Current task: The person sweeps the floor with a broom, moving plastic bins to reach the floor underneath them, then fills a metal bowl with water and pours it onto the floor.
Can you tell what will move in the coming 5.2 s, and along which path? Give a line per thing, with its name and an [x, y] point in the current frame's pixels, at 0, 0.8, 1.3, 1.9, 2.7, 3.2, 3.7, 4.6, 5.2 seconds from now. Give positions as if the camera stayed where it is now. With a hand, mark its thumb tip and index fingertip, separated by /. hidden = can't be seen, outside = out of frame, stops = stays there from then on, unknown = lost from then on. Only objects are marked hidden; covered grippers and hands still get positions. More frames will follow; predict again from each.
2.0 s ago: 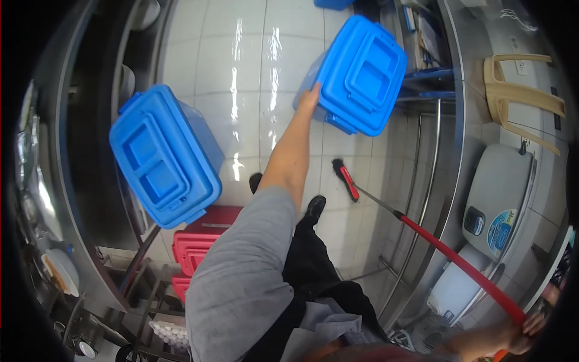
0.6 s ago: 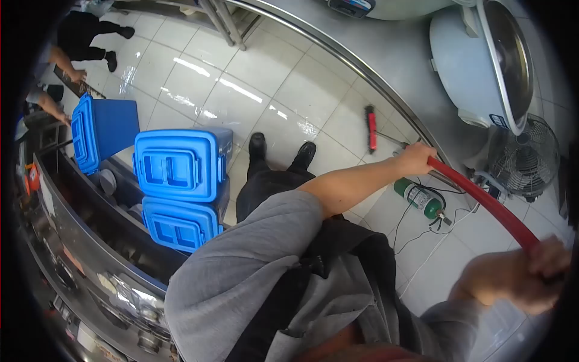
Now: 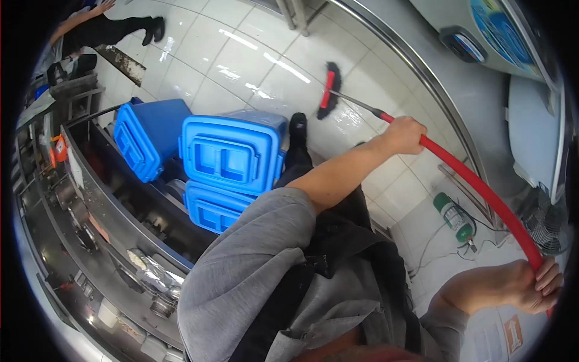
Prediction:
red-handled broom: [387, 119] [421, 182] [476, 254] [431, 176] [474, 183] [417, 92] [431, 131] [118, 34] [95, 41]
left hand: [418, 143]/[419, 139] [397, 161]/[383, 157] [458, 246]/[458, 243] [395, 151]/[391, 146] [462, 200]/[464, 197] [408, 106]/[404, 100] [437, 148]/[435, 142] outside [137, 14]/[131, 19]

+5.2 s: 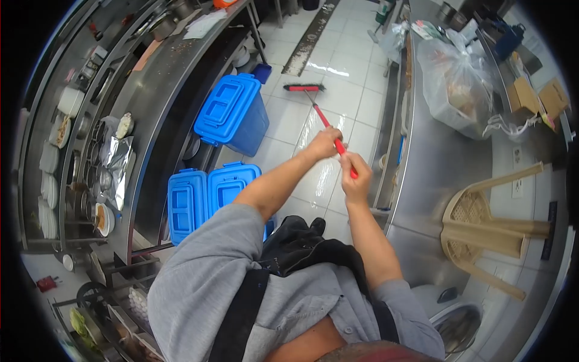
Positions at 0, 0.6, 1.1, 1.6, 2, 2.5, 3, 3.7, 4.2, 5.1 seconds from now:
red-handled broom: [326, 123] [303, 90] [323, 22] [360, 23] outside outside [274, 21] [285, 27] outside outside
left hand: [345, 149]/[341, 142] [332, 114]/[325, 116] [347, 47]/[346, 40] [380, 54]/[377, 52] [365, 9]/[364, 5] [339, 7]/[336, 8] outside/[283, 0] [293, 40]/[291, 43] [304, 4]/[302, 5] outside
right hand: [349, 159]/[348, 161] [316, 108]/[328, 112] [349, 23]/[349, 25] [386, 10]/[388, 14] outside outside outside outside outside outside

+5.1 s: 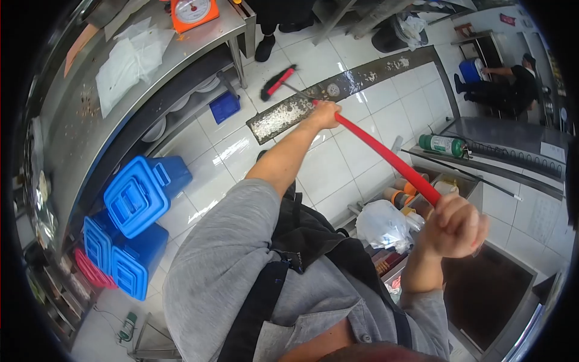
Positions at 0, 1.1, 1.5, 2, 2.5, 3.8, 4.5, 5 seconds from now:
red-handled broom: [340, 119] [256, 240] outside [194, 358] outside [165, 351] [154, 356] [124, 353]
left hand: [339, 119]/[334, 116] [306, 168]/[292, 131] [226, 284]/[227, 284] [270, 276]/[274, 274] [181, 335]/[174, 340] [174, 334]/[176, 335] [160, 339]/[162, 340] [116, 329]/[119, 329]

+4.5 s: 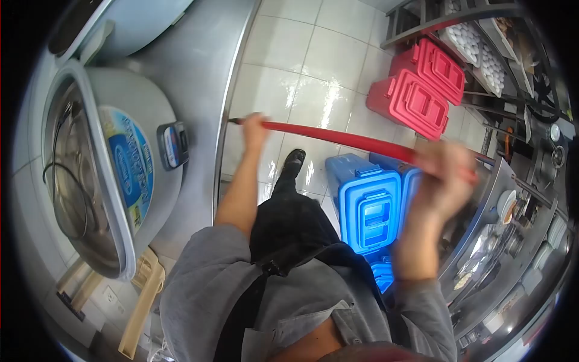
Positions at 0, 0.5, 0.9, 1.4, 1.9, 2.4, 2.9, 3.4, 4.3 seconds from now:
red-handled broom: [268, 125] [419, 74] [419, 55] outside outside outside outside outside outside
left hand: [268, 120]/[264, 125] [410, 83]/[401, 83] [388, 74]/[378, 74] [381, 18]/[373, 19] outside [418, 12]/[412, 8] outside [440, 8]/[434, 8] [451, 12]/[443, 9]

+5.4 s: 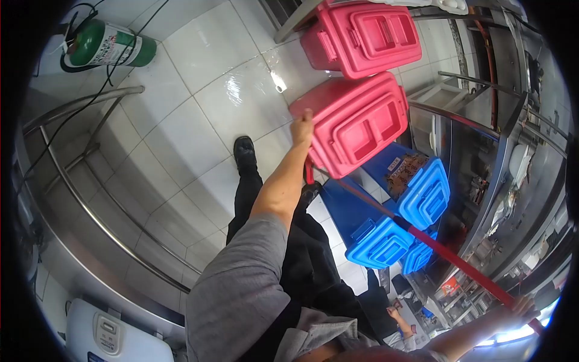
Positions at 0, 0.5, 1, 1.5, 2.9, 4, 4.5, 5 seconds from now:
red-handled broom: [414, 232] [412, 235] [422, 155] [469, 162] [459, 190] [542, 151] [545, 152] [542, 89]
red lidded plastic bin: [355, 123] [252, 146] [191, 128] [191, 128] [191, 128] [191, 128] [191, 128] hidden
red lidded plastic bin: [366, 39] [366, 39] [366, 39] [375, 43] [290, 187] [567, 216] hidden hidden
left hand: [309, 108]/[308, 120] [182, 119]/[183, 125] [220, 63]/[212, 56] [345, 54]/[343, 58] [232, 211]/[243, 211] [505, 126]/[500, 124] [504, 132]/[501, 129] [507, 82]/[504, 78]
right hand: [532, 309]/[528, 305] [537, 312]/[536, 307] [541, 232]/[533, 239] [554, 247]/[546, 244] [534, 291]/[522, 287] unknown

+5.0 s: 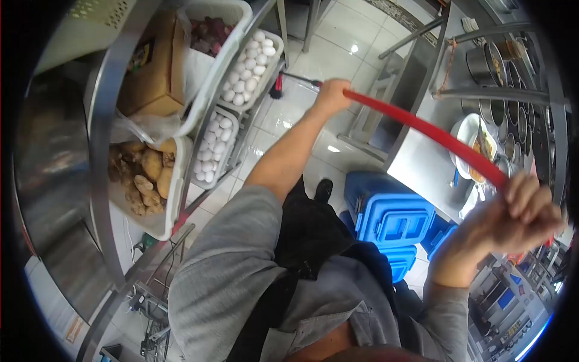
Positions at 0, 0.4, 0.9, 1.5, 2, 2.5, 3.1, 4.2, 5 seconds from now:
red-handled broom: [348, 94] [317, 122] [363, 120] [370, 48] [404, 23] [383, 33] outside hidden hidden
left hand: [355, 92]/[346, 94] [313, 129]/[309, 132] [357, 124]/[352, 126] [377, 64]/[364, 66] [415, 37]/[403, 33] [391, 47]/[378, 51] [430, 28]/[420, 22] outside outside
right hand: [559, 231]/[534, 231] [485, 83]/[482, 100] [525, 217]/[510, 223] [539, 119]/[534, 144] [429, 50]/[445, 63] [407, 36]/[426, 50] unknown

